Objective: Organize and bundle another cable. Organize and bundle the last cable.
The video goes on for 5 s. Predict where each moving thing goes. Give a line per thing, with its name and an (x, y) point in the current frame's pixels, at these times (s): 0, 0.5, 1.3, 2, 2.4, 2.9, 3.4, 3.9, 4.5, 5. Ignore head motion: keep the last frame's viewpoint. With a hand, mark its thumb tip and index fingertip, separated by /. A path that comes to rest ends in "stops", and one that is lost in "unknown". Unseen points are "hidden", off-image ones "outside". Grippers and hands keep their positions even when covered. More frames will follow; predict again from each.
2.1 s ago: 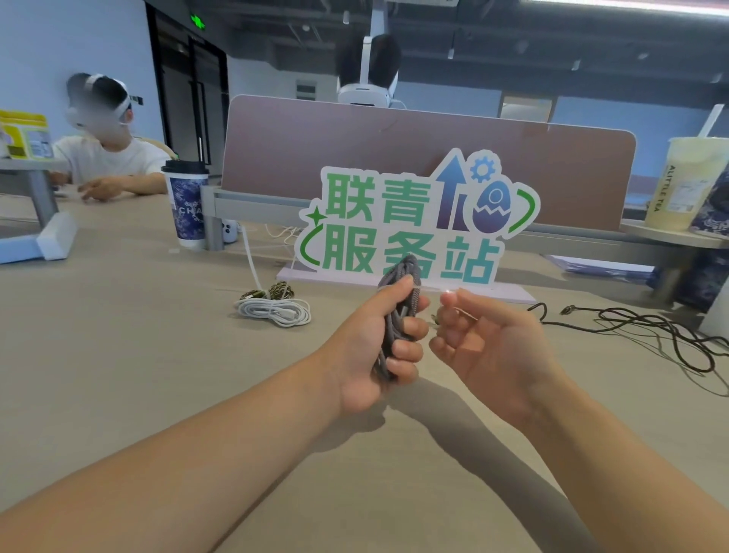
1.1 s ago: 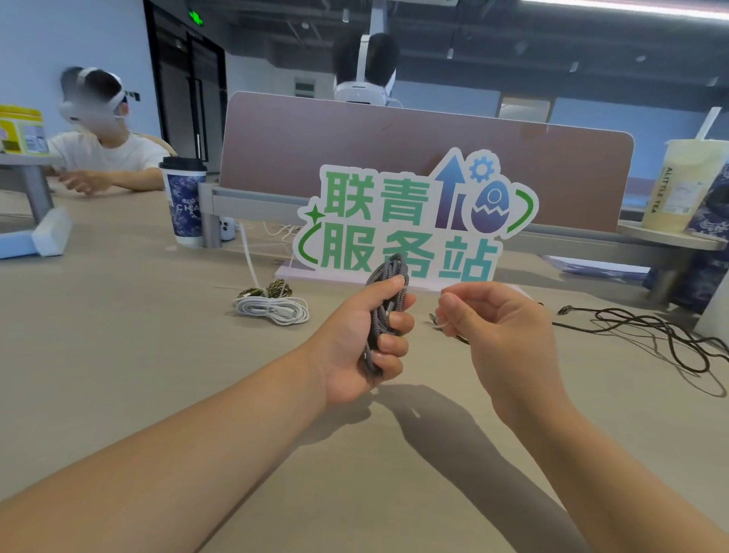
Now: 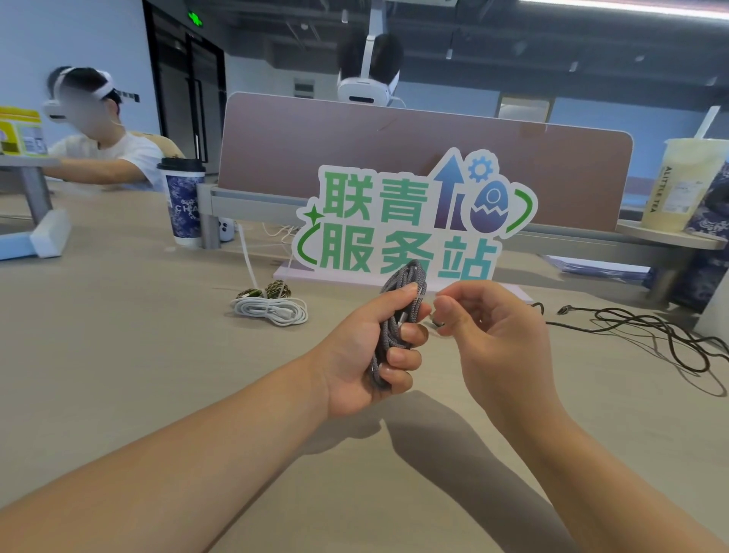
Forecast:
gray braided cable: (394, 323) (395, 327) (394, 325) (389, 320) (376, 307) (408, 338) (421, 341) (281, 377) (241, 313) (240, 314)
black USB cable: (644, 325) (644, 325) (644, 325) (644, 325) (644, 325) (644, 325) (644, 325) (644, 325) (644, 325) (620, 344)
white zip tie: (418, 292) (420, 295) (419, 293) (404, 294) (394, 291) (414, 330) (411, 347) (280, 374) (235, 312) (238, 313)
left hand: (424, 291)/(427, 312) (425, 292)/(428, 315) (425, 293)/(428, 315) (415, 280)/(413, 307) (399, 271)/(410, 286) (428, 301)/(452, 327) (427, 369)/(445, 325) (287, 392)/(287, 367) (245, 323)/(239, 284) (398, 374)/(403, 351)
right hand: (434, 296)/(434, 303) (435, 295)/(436, 302) (437, 292)/(438, 299) (455, 297)/(446, 312) (471, 305)/(461, 315) (434, 306)/(429, 344) (461, 320)/(445, 329) (319, 360)/(306, 353) (421, 326)/(435, 304) (412, 381)/(406, 381)

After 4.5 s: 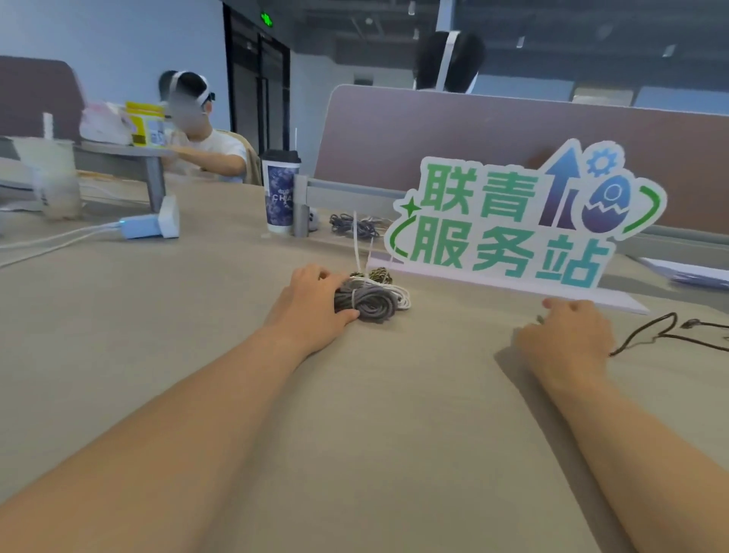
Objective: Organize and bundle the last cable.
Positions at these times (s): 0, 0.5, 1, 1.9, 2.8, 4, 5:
black USB cable: (672, 332) outside outside outside outside (506, 366) (443, 299)
left hand: (357, 310)/(350, 272) (532, 375)/(531, 351) (488, 346)/(489, 347) (564, 318)/(575, 333) (564, 323)/(541, 370) (567, 350)/(537, 399) (475, 281)/(464, 321)
right hand: (538, 328)/(551, 306) (541, 385)/(534, 384) (534, 362)/(548, 389) (536, 334)/(553, 389) (554, 322)/(567, 354) (543, 324)/(572, 349) (523, 357)/(521, 362)

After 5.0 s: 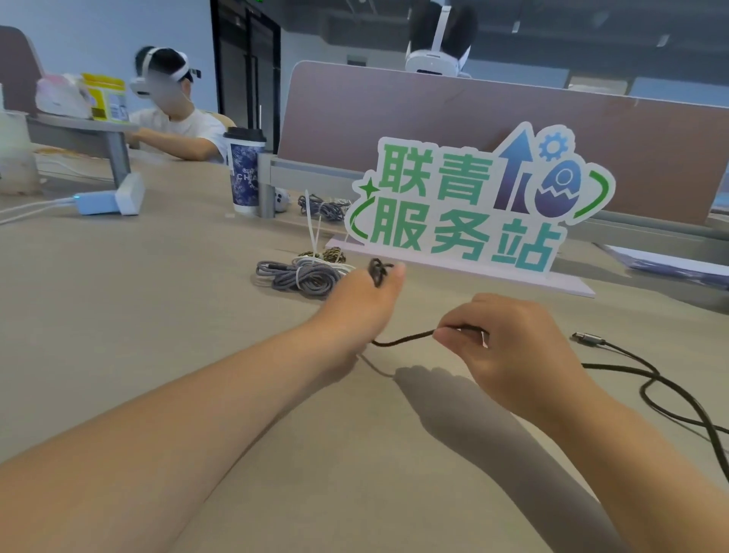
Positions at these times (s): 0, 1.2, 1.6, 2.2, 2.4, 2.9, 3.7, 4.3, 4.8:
black USB cable: (379, 276) (396, 285) (425, 345) (358, 282) (430, 308) (411, 319) (383, 277) (397, 290) (365, 288)
left hand: (401, 257)/(391, 296) (419, 261)/(410, 305) (465, 319)/(454, 369) (347, 231)/(375, 260) (434, 251)/(425, 324) (429, 264)/(449, 325) (403, 248)/(395, 300) (398, 240)/(435, 276) (354, 236)/(379, 263)
right hand: (436, 329)/(435, 334) (435, 339)/(456, 344) (447, 304)/(468, 334) (443, 313)/(443, 338) (432, 321)/(439, 329) (471, 294)/(465, 346) (445, 321)/(452, 327) (475, 296)/(474, 316) (432, 332)/(434, 343)

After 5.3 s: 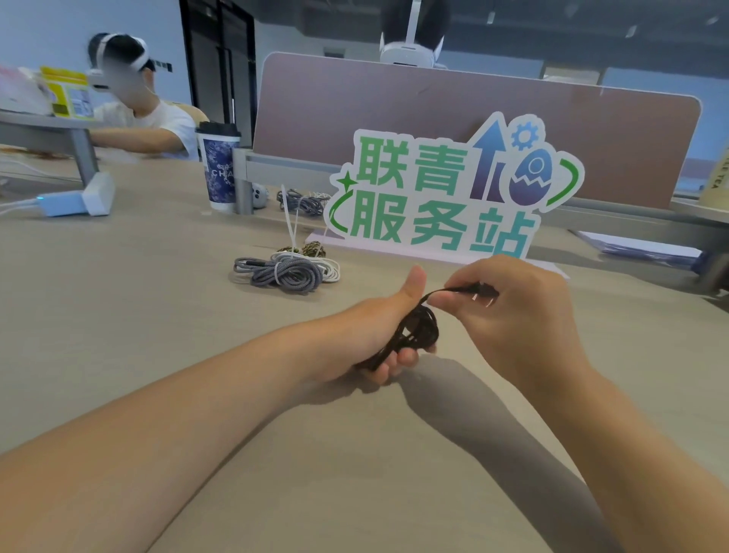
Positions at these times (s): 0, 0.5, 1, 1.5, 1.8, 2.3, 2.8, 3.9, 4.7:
black USB cable: (407, 334) (388, 307) (385, 310) (388, 319) (397, 321) (408, 352) (433, 322) (652, 302) (512, 291)
left hand: (427, 264)/(433, 349) (396, 261)/(417, 297) (394, 265)/(418, 302) (397, 273)/(417, 306) (406, 262)/(416, 306) (459, 283)/(458, 335) (453, 353)/(453, 358) (682, 312)/(666, 335) (544, 303)/(529, 323)
right hand: (431, 293)/(445, 291) (438, 294)/(439, 304) (441, 274)/(445, 278) (408, 314)/(403, 327) (437, 277)/(422, 291) (422, 293)/(418, 330) (450, 286)/(433, 312) outside (661, 298)/(651, 306)

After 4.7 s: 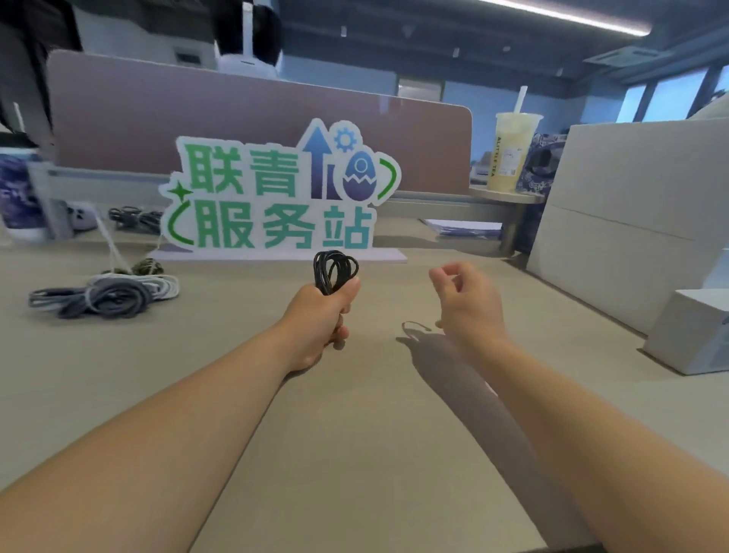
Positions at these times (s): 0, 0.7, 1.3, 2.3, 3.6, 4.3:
black USB cable: (334, 276) (210, 278) (202, 272) (207, 273) (241, 284) (234, 276)
white zip tie: hidden (315, 238) (269, 269) (268, 262) (231, 282) (232, 270)
left hand: (360, 282)/(352, 302) (241, 276)/(234, 300) (232, 264)/(249, 286) (233, 255)/(238, 286) (227, 292)/(242, 271) (254, 285)/(256, 298)
right hand: (435, 263)/(432, 270) (318, 242)/(319, 248) (257, 293)/(266, 286) (308, 254)/(293, 264) (224, 272)/(225, 308) (246, 287)/(247, 308)

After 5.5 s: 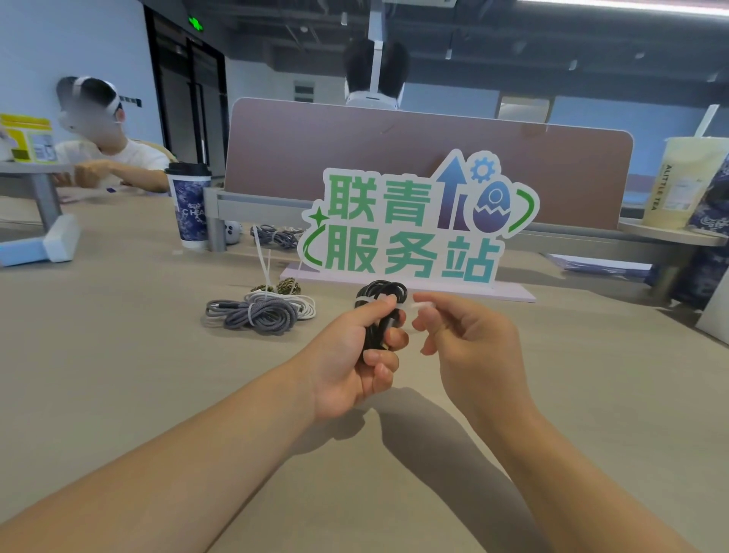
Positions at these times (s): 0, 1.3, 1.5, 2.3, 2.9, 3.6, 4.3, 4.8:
black USB cable: (378, 317) (373, 317) (373, 319) (383, 320) (381, 301) (398, 321) (410, 333) (309, 375)
white zip tie: (374, 300) (369, 301) (368, 303) (381, 314) (394, 303) (417, 314) (410, 335) (310, 370)
left hand: (400, 299)/(401, 319) (398, 306)/(395, 321) (396, 307)/(394, 323) (415, 317)/(425, 333) (386, 278)/(421, 292) (407, 290)/(438, 310) (433, 350)/(436, 336) (306, 388)/(312, 357)
right hand: (422, 307)/(408, 296) (413, 313)/(414, 316) (408, 316)/(411, 319) (402, 327)/(408, 323) (443, 323)/(436, 327) (442, 309)/(432, 313) (445, 320)/(438, 332) (306, 379)/(310, 371)

